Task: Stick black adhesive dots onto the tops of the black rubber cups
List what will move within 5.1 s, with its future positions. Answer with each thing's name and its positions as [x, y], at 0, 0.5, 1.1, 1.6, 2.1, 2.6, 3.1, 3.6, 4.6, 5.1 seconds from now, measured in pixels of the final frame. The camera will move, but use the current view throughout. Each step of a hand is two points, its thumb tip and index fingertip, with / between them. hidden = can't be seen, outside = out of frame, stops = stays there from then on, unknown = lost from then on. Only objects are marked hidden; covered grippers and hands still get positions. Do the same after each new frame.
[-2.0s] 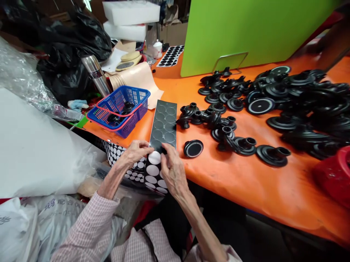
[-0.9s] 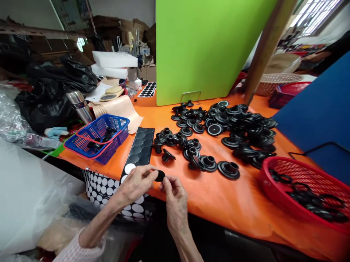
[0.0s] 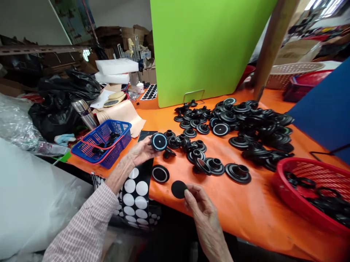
black adhesive dot: [179, 189] [178, 203] [161, 203] [161, 203] [158, 203] hidden hidden hidden hidden hidden
black rubber cup: [159, 142] [151, 189] [160, 204] [160, 202] [159, 202] [155, 185] [152, 180] [98, 141] [93, 143] [93, 143]
black rubber cup: [160, 174] [160, 174] [160, 174] [160, 174] [160, 174] [159, 171] [159, 169] hidden hidden [111, 138]
black rubber cup: [168, 154] [168, 154] [168, 154] [168, 154] [168, 154] [168, 154] [157, 154] [147, 149] [121, 136] hidden
left hand: [155, 136]/[158, 139] [150, 189]/[152, 177] [159, 211]/[165, 191] [159, 207]/[164, 192] [157, 203]/[159, 193] [160, 174]/[159, 165] [151, 164]/[153, 165] [104, 128]/[97, 119] [122, 133]/[128, 137] [132, 178]/[127, 172]
right hand: [184, 189]/[184, 187] [184, 202]/[186, 206] [170, 204]/[169, 209] [169, 203]/[168, 207] [166, 204]/[167, 208] [167, 155]/[164, 150] [160, 157]/[162, 154] [132, 145]/[126, 139] [125, 140]/[121, 135] [151, 196]/[145, 184]

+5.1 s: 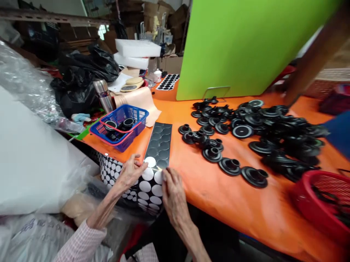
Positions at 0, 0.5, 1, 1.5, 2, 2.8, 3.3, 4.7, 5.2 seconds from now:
strip of black adhesive dots: [155, 162] [158, 164] [161, 163] [164, 160] [164, 160] [161, 167] [157, 169] [163, 169] [163, 169]
black adhesive dot: hidden hidden hidden hidden hidden [164, 173] [164, 173] [193, 179] [203, 193]
black rubber cup: [199, 137] [199, 137] [199, 138] [191, 185] [196, 167] [195, 154] [195, 154] [178, 155] [188, 172]
black rubber cup: hidden hidden hidden [198, 190] [222, 172] stops
left hand: [147, 165]/[141, 158] [153, 162]/[149, 158] [160, 155]/[155, 150] [199, 178]/[201, 179] [198, 157]/[200, 162] [149, 168]/[142, 163] [157, 178]/[155, 178] [178, 155]/[180, 148] [190, 169]/[184, 163]
right hand: [165, 184]/[160, 172] [209, 157]/[206, 150] [197, 146]/[200, 133] [185, 192]/[189, 175] [217, 176]/[227, 164] [173, 198]/[171, 193] [166, 188]/[170, 177] [204, 184]/[200, 187] [214, 198]/[214, 193]

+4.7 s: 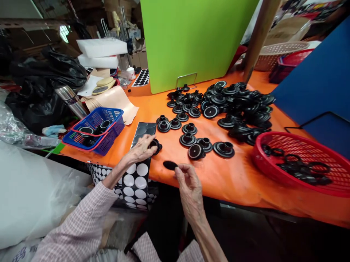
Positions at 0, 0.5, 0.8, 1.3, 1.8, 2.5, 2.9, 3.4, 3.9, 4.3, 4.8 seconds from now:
black adhesive dot: [170, 165] [179, 175] [178, 177] [169, 176] [169, 176] [166, 177] [166, 164] hidden hidden hidden hidden
black adhesive dot: hidden hidden hidden hidden hidden hidden hidden [134, 160] [134, 160] [142, 159] [150, 165]
black rubber cup: [155, 146] [163, 160] [167, 172] [169, 176] [169, 176] [167, 176] [168, 164] [167, 131] stops
left hand: [155, 146]/[157, 140] [164, 157]/[161, 153] [167, 174]/[167, 164] [168, 183]/[170, 166] [169, 182]/[171, 167] [166, 177]/[167, 167] [141, 164]/[137, 155] [135, 166]/[130, 162] [134, 168]/[133, 170] [134, 165]/[135, 167] [151, 166]/[153, 167]
right hand: [177, 168]/[176, 171] [185, 177]/[187, 172] [185, 177]/[185, 181] [177, 177]/[175, 182] [176, 177]/[175, 181] [174, 177]/[173, 181] [171, 165]/[175, 167] [142, 169]/[139, 161] [136, 166]/[137, 158] [143, 160]/[140, 160] [158, 171]/[155, 169]

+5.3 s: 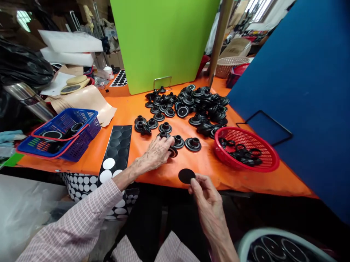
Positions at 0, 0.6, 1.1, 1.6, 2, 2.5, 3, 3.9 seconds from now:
black adhesive dot: [186, 175] [162, 177] [151, 174] [150, 174] [148, 175] [140, 171] hidden hidden
black adhesive dot: hidden hidden hidden hidden hidden hidden [122, 168] [135, 162]
black rubber cup: [171, 151] [152, 170] [151, 174] [150, 174] [148, 175] [141, 171] [147, 137] [147, 137]
left hand: [170, 152]/[176, 145] [152, 175]/[153, 163] [150, 180]/[154, 165] [149, 180]/[154, 166] [148, 174]/[153, 167] [134, 165]/[137, 159] [116, 165]/[114, 164] [114, 157]/[111, 160]
right hand: [193, 178]/[191, 180] [169, 176]/[170, 179] [159, 174]/[158, 179] [159, 174]/[158, 179] [157, 175]/[156, 179] [145, 167]/[149, 169] [126, 172]/[125, 165] [138, 164]/[134, 164]

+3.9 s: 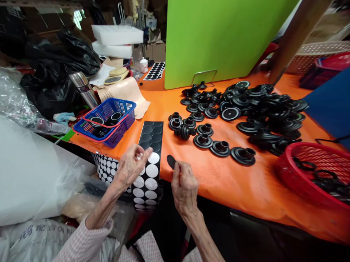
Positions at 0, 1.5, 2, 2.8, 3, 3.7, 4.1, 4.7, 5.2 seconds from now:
black adhesive dot: [172, 162] [204, 177] [203, 174] [240, 178] [218, 177] [187, 178] [187, 179] [183, 178] hidden
black rubber cup: [220, 148] [186, 169] [187, 163] [187, 154] stops
black rubber cup: [203, 141] [203, 141] [203, 141] [216, 146] [197, 164] [185, 178] [185, 178] [182, 177] [170, 144]
left hand: [151, 152]/[146, 154] [189, 170]/[190, 162] [190, 163]/[187, 153] [221, 137]/[217, 137] [200, 162]/[202, 162] [187, 185]/[193, 170] [187, 186]/[194, 173] [185, 179]/[186, 171] [183, 132]/[178, 133]
right hand: [175, 165]/[170, 163] [213, 180]/[210, 184] [213, 176]/[210, 179] [255, 182]/[244, 183] [232, 179]/[224, 180] [199, 182]/[194, 185] [198, 181]/[193, 185] [192, 182]/[191, 186] [190, 150]/[187, 147]

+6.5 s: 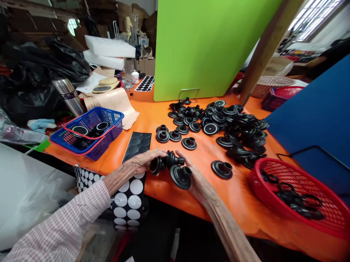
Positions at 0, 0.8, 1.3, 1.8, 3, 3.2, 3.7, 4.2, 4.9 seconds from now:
black rubber cup: [171, 159] [130, 151] [91, 127] [92, 134] hidden hidden hidden hidden hidden
black rubber cup: [178, 161] [138, 149] [100, 127] [99, 135] hidden hidden hidden hidden hidden
black rubber cup: [181, 176] [127, 121] hidden hidden hidden hidden hidden hidden hidden
black rubber cup: [156, 165] [115, 165] [76, 143] [70, 147] hidden hidden hidden hidden hidden
black rubber cup: [162, 136] [162, 136] [162, 136] [162, 136] [162, 136] [161, 137] [174, 157] [166, 163] [168, 168]
black rubber cup: [162, 130] [162, 130] [162, 130] [162, 130] [162, 130] [164, 134] [170, 144] [180, 162] [180, 162]
black rubber cup: [189, 143] [189, 143] [189, 143] [189, 143] [189, 143] [189, 143] [189, 143] [188, 145] [205, 166]
left hand: [168, 154]/[170, 156] [122, 149]/[124, 148] [80, 128]/[87, 126] [83, 128]/[86, 134] [88, 104]/[85, 99] [130, 125]/[131, 125] [174, 146]/[175, 143] [176, 159]/[175, 160] [158, 157]/[161, 153]
right hand: [182, 162]/[177, 151] [127, 112]/[123, 115] [87, 137]/[90, 116] [81, 142]/[89, 127] [103, 112]/[103, 106] [149, 124]/[149, 119] [180, 158]/[174, 148] [191, 144]/[189, 138] [221, 172]/[217, 161]

